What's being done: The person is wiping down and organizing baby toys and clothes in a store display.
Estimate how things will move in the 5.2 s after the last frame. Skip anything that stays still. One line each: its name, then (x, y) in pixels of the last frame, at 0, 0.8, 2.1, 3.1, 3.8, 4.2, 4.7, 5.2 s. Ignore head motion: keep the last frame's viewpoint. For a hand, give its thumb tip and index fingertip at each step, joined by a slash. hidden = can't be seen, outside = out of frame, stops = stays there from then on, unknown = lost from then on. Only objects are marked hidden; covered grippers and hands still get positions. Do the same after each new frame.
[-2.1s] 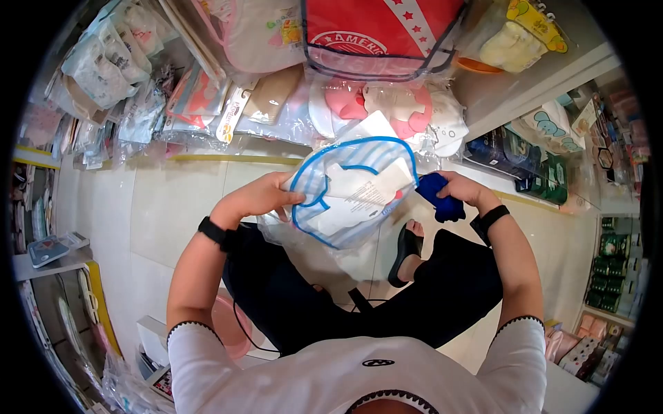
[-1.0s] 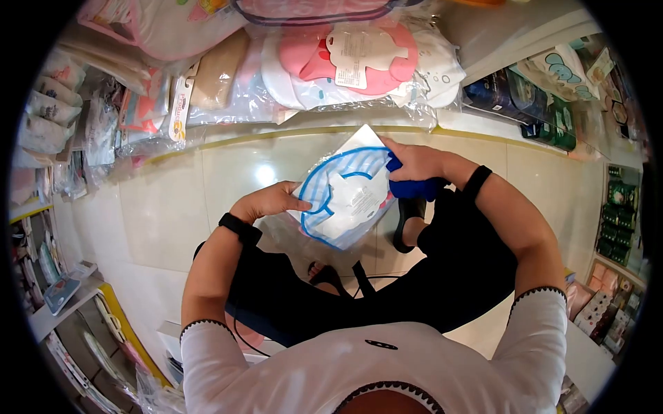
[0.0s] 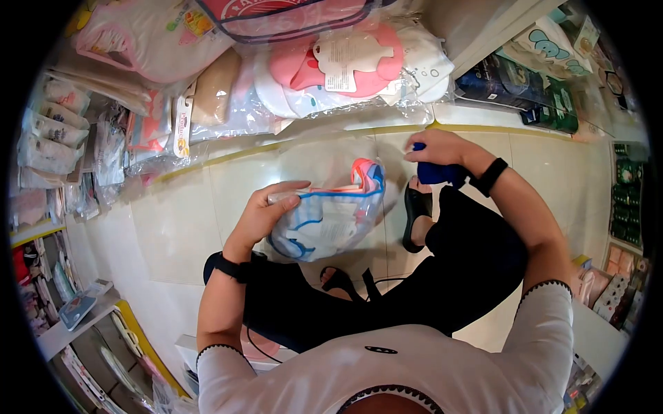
dark blue cloth: (440, 172) (429, 164) (403, 177) (407, 179) (405, 197) (411, 193) (411, 190) (414, 175)
blue striped bibs in plastic: (326, 215) (343, 224) (340, 201) (344, 215) (330, 224) (335, 226) stops
left hand: (299, 199)/(306, 188) (294, 193)/(303, 189) (365, 196)/(365, 178) (303, 180)/(304, 184) (343, 201)/(327, 186) (346, 201)/(320, 198) (344, 219)/(315, 207) (329, 174)/(329, 169)
right hand: (409, 157)/(408, 149) (405, 154)/(406, 151) (376, 174)/(370, 170) (394, 199)/(374, 195) (379, 219)/(366, 207) (387, 210)/(368, 208) (385, 211)/(367, 212) (387, 158)/(391, 157)

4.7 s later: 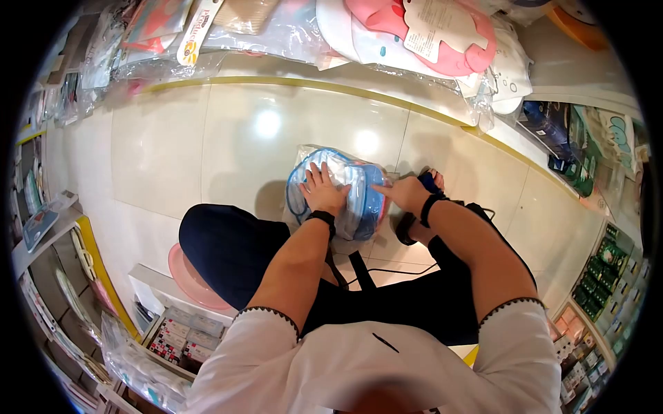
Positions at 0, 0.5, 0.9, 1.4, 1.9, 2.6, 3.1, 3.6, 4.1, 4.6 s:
dark blue cloth: (429, 183) (467, 185) (486, 111) (495, 115) (506, 160) (511, 253) (391, 220) (412, 217) (498, 139) (498, 138)
pink and white bibs with label card: (412, 31) (412, 31) (423, 25) (438, 32) (453, 70) (449, 199) (339, 180) (354, 192) (497, 266) (497, 266)
left hand: (348, 187)/(321, 164) (358, 137)/(359, 131) (342, 26)/(318, 11) outside/(360, 3) (382, 67)/(376, 49) (388, 200)/(405, 179) (293, 185)/(281, 175) (303, 189)/(288, 181) (466, 99)/(450, 91) (476, 98)/(471, 99)
right hand: (395, 194)/(376, 187) (449, 155)/(448, 153) (490, 70)/(498, 71) (495, 74)/(487, 68) (499, 110)/(488, 108) (495, 212)/(490, 205) (374, 195)/(374, 191) (391, 193)/(393, 183) (528, 120)/(530, 116) (520, 108)/(510, 104)

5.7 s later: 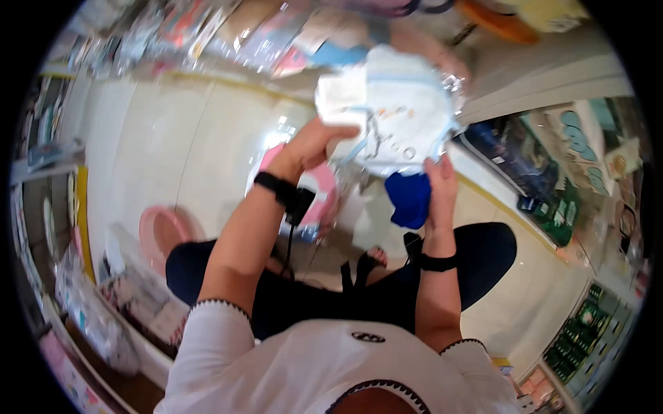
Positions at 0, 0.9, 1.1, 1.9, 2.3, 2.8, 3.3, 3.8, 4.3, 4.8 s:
dark blue cloth: (408, 199) (336, 196) (378, 160) (413, 181) (394, 206) (329, 235) (331, 208) (390, 157) (417, 165) (469, 198)
white printed bibs in plastic: (388, 112) (303, 194) (303, 194) (303, 194) (303, 194) hidden hidden hidden hidden hidden
pale pink dotted bibs in plastic: (435, 57) (435, 57) (435, 57) (407, 99) (391, 126) (299, 180) (309, 184) stops
left hand: (357, 132)/(362, 114) (259, 161)/(251, 153) (312, 119)/(312, 112) (333, 83)/(335, 89) (330, 129)/(331, 129) (260, 196)/(261, 198) (240, 163)/(235, 156) (314, 64)/(312, 65) (291, 56)/(278, 57) (257, 51)/(263, 57)
right hand: (429, 159)/(434, 146) (344, 165)/(354, 156) (400, 128)/(404, 129) (439, 158)/(439, 147) (425, 181)/(422, 172) (332, 201)/(332, 203) (318, 175)/(317, 183) (386, 136)/(381, 131) (411, 136)/(409, 143) (475, 163)/(475, 176)

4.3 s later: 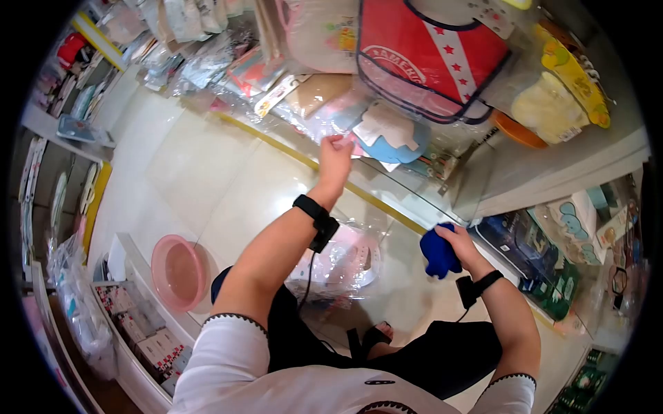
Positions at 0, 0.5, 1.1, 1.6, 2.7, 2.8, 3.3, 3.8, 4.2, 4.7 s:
dark blue cloth: (439, 252) (479, 280) (431, 242) (411, 207) (409, 217) stops
bundle of coral and beige bib packets: (285, 91) (286, 92) (285, 92) (303, 115) (310, 122) (309, 121) (310, 122) (304, 108) (299, 124) (304, 118)
blue and pink silicone bib stack: (388, 135) (388, 135) (388, 135) (417, 150) (414, 159) stops
left hand: (353, 142)/(339, 139) (321, 127)/(323, 134) (338, 137)/(338, 140) (348, 176)/(350, 180) (275, 122)/(283, 121) (273, 123)/(280, 124) (257, 119)/(249, 125) (271, 110)/(274, 110) (255, 128)/(260, 124) (255, 109)/(265, 108)
right hand: (438, 227)/(435, 232) (487, 251)/(485, 262) (422, 204)/(419, 197) (420, 168)/(409, 177) (414, 180)/(412, 179) stops

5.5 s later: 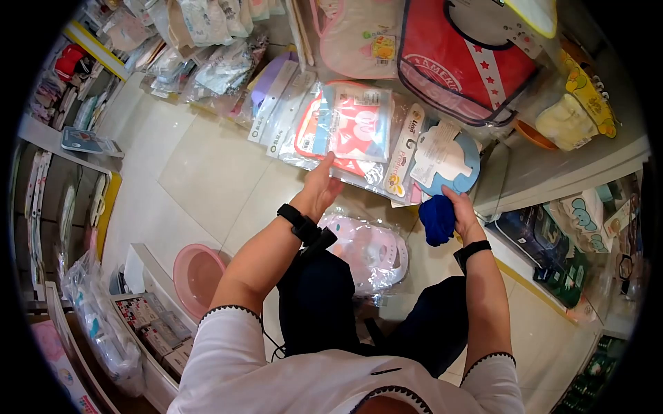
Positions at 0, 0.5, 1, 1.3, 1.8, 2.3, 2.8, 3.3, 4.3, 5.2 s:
dark blue cloth: (437, 219) (437, 219) (436, 219) (436, 219) (436, 219) (437, 220) (437, 219) (442, 219) (443, 221) (421, 221)
bundle of coral and beige bib packets: (354, 132) (345, 115) (327, 122) (326, 121) (329, 118) (276, 114) (260, 203) (280, 227) (286, 224) (286, 224)
blue and pink silicone bib stack: (443, 160) (439, 160) (436, 158) (435, 160) (432, 159) (423, 157) (421, 154) (423, 155) (430, 156) (408, 157)
left hand: (331, 152)/(334, 163) (315, 109)/(319, 113) (298, 135)/(299, 139) (292, 133)/(292, 137) (305, 126)/(310, 128) (247, 126)/(250, 120) (237, 226)/(241, 222) (260, 259)/(261, 252) (363, 162)/(357, 139) (345, 141)/(341, 138)
right hand: (444, 187)/(442, 184) (444, 188)/(442, 187) (445, 187)/(441, 186) (445, 188)/(441, 187) (444, 188)/(441, 189) (444, 188)/(444, 190) (443, 187)/(443, 182) (460, 177)/(447, 179) (462, 185)/(458, 177) (435, 187)/(430, 179)

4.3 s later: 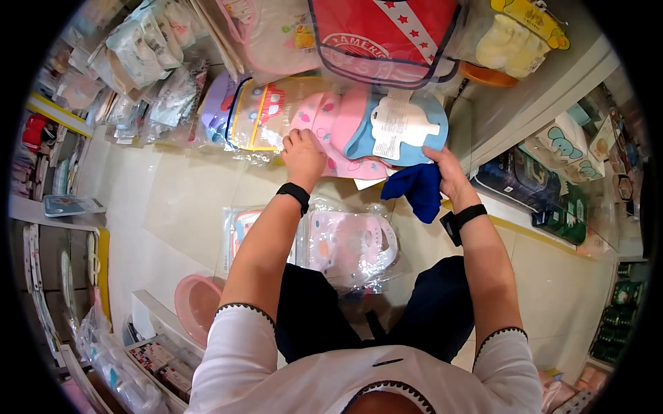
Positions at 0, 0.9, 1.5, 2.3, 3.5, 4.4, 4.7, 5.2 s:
dark blue cloth: (415, 189) (392, 196) (374, 192) (397, 197) (421, 195) (404, 197) (418, 198) (434, 204)
blue and pink silicone bib stack: (383, 128) (361, 135) (355, 130) (355, 130) (340, 109) (352, 137) (366, 140) (386, 143)
left hand: (319, 153)/(307, 132) (295, 137)/(290, 136) (317, 151)/(303, 130) (310, 143)/(321, 149) (323, 122)/(327, 115) (349, 148)/(350, 149) (342, 150)/(350, 158) (351, 156)/(324, 153)
right hand: (424, 148)/(419, 141) (396, 157)/(390, 151) (384, 151)/(381, 144) (399, 150)/(391, 154) (422, 153)/(416, 160) (393, 156)/(386, 158) (415, 159)/(406, 159) (436, 165)/(427, 165)

